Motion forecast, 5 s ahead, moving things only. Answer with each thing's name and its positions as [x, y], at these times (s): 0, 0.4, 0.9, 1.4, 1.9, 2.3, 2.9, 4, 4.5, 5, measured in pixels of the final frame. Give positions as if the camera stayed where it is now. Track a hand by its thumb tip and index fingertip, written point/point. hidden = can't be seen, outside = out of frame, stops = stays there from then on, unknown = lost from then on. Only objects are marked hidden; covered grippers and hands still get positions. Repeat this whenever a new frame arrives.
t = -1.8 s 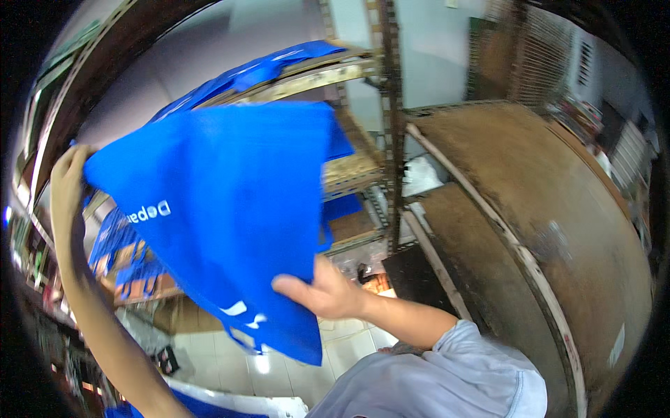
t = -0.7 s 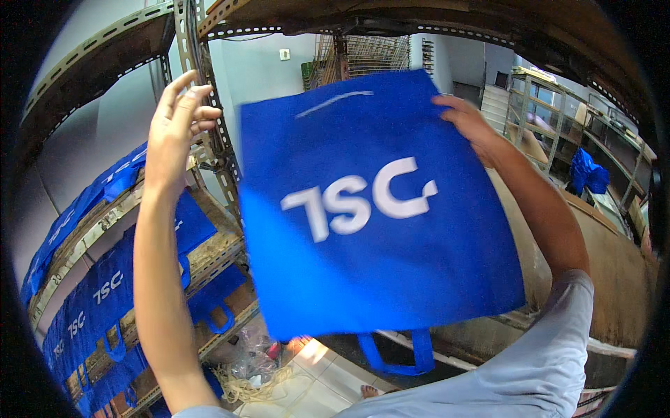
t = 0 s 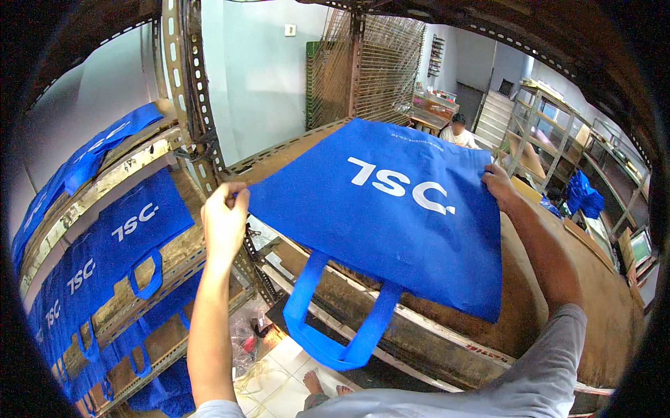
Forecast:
blue tote bag with white DSL logo: [393, 204] [388, 192] [387, 198] [384, 199] [377, 194] [379, 191] [379, 187] [329, 141] stops
left hand: [244, 191]/[241, 187] [244, 159]/[245, 159] [248, 159]/[249, 157] [248, 158]/[249, 159] [249, 160]/[249, 158] [254, 156]/[253, 156] [274, 200]/[270, 175] [323, 384]/[319, 384] [345, 400]/[339, 399] outside
right hand: [482, 178]/[481, 168] [474, 178]/[472, 173] [470, 173]/[472, 166] [472, 177]/[482, 163] [472, 185]/[472, 177] [471, 181]/[471, 179] [456, 217]/[463, 195] [436, 220]/[432, 188] [439, 223]/[436, 210] unknown

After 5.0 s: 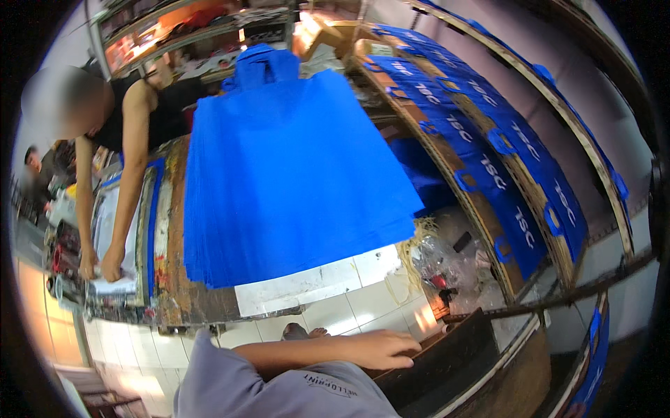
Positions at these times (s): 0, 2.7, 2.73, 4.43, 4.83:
blue tote bag with white DSL logo: hidden [196, 151] [196, 151] [544, 336] outside
left hand: [409, 361]/[416, 347] [226, 218]/[209, 166] [237, 216]/[224, 164] unknown

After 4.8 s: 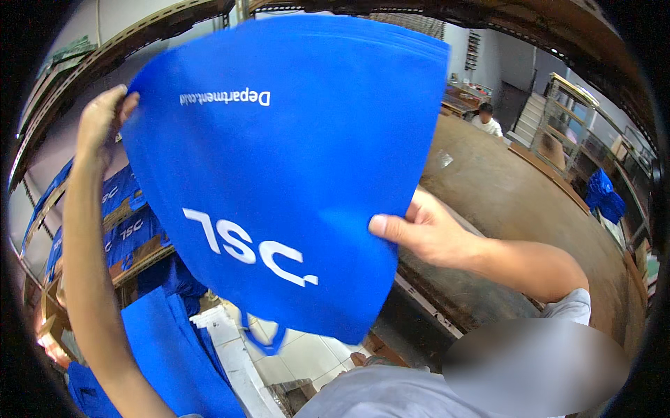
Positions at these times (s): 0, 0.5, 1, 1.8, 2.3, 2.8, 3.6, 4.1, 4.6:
blue tote bag with white DSL logo: [288, 183] [422, 143] [458, 176] [457, 129] [432, 142] [429, 140] [434, 133] stops
left hand: [125, 88]/[131, 91] [311, 47]/[309, 47] [346, 151]/[337, 148] [366, 86]/[361, 79] [351, 118]/[348, 113] [346, 118]/[342, 116] [312, 146]/[310, 144] [239, 407]/[215, 408] [163, 385]/[153, 372]
right hand: [374, 222]/[356, 192] [495, 121]/[498, 105] [536, 173]/[534, 166] [549, 146]/[549, 133] [519, 158]/[517, 150] [512, 153]/[513, 145] [472, 105]/[472, 93] [268, 271]/[216, 284] outside/[252, 412]

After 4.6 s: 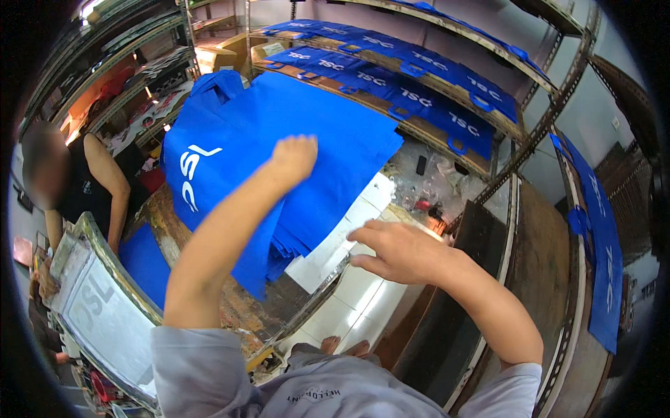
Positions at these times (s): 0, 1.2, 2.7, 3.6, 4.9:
blue tote bag with white DSL logo: [225, 178] [574, 372] hidden [579, 393] [581, 391]
left hand: [306, 155]/[311, 141] [634, 173]/[623, 159] [610, 339]/[612, 334] [596, 304]/[596, 301] [600, 297]/[601, 297]

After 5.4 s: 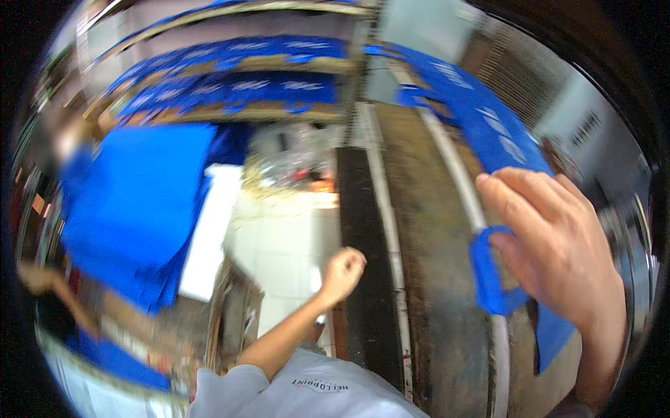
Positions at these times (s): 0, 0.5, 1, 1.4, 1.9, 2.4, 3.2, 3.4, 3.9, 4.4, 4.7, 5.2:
blue tote bag with white DSL logo: hidden hidden hidden hidden hidden hidden hidden hidden hidden [104, 347] [104, 347] [94, 245]
left hand: [357, 263]/[357, 265] [251, 334]/[247, 326] [282, 353]/[279, 349] [276, 356]/[274, 358] [264, 363]/[262, 363] [277, 365]/[276, 367] [247, 328]/[242, 319] [216, 329]/[204, 319] [218, 324]/[204, 316] [223, 324]/[208, 312] [209, 333]/[196, 322] [141, 233]/[132, 224]
right hand: [507, 238]/[492, 184] [149, 245]/[138, 225] [345, 385]/[346, 383] [332, 397]/[335, 395] [339, 366]/[342, 365] [345, 371]/[347, 370] [356, 355]/[357, 356] [336, 335]/[339, 333] [333, 359]/[336, 358] [329, 337]/[332, 333] [327, 328]/[330, 324] [331, 326]/[332, 325]

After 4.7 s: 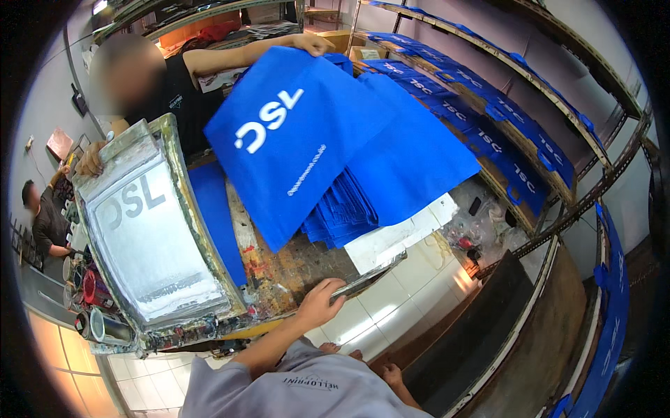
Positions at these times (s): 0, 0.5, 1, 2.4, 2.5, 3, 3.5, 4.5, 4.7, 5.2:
blue tote bag with white DSL logo: [288, 141] [304, 137] [355, 179] hidden hidden hidden hidden hidden hidden hidden
left hand: [342, 297]/[341, 279] [365, 178]/[362, 165] [421, 89]/[429, 65] unknown
right hand: [380, 366]/[383, 365] [384, 367]/[384, 367] [372, 352]/[374, 347] unknown

